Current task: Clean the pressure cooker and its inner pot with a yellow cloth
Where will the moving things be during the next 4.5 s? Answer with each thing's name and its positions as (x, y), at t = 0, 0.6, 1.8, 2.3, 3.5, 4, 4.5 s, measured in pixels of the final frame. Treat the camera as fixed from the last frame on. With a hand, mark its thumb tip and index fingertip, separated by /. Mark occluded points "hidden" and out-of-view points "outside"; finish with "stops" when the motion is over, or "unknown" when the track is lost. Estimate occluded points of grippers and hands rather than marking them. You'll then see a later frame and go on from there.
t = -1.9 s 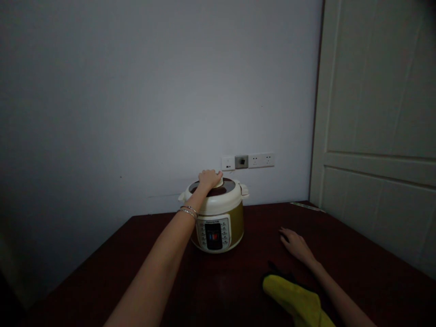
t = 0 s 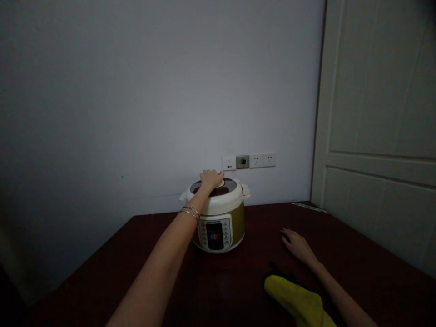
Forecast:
left hand: (222, 172)/(214, 175) (221, 172)/(214, 175) (222, 173)/(215, 174) (214, 168)/(213, 166) (185, 195)/(187, 200) (187, 191)/(186, 198) (189, 192)/(188, 200)
right hand: (283, 237)/(280, 232) (283, 237)/(281, 232) (283, 237)/(281, 233) (284, 238)/(281, 233) (276, 222)/(274, 218) (249, 182)/(247, 190) (239, 184)/(240, 192)

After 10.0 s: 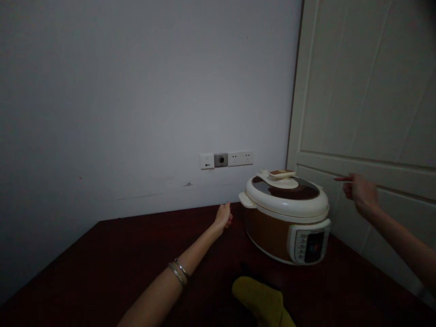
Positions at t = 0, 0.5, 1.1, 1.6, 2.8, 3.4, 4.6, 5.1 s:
left hand: (228, 203)/(231, 210) (187, 229)/(188, 231) (189, 246)/(185, 239) (189, 245)/(185, 239) (188, 246)/(185, 239) (187, 245)/(185, 238) (185, 244)/(184, 237) (185, 243)/(182, 234)

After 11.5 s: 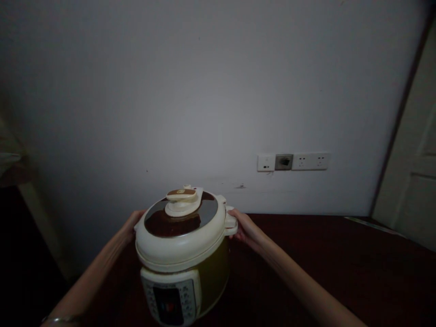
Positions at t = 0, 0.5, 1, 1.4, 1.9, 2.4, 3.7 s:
right hand: (228, 211)/(224, 222) (288, 250)/(286, 250) outside outside/(299, 315) outside/(301, 320) (327, 278)/(317, 268) (306, 259)/(310, 265)

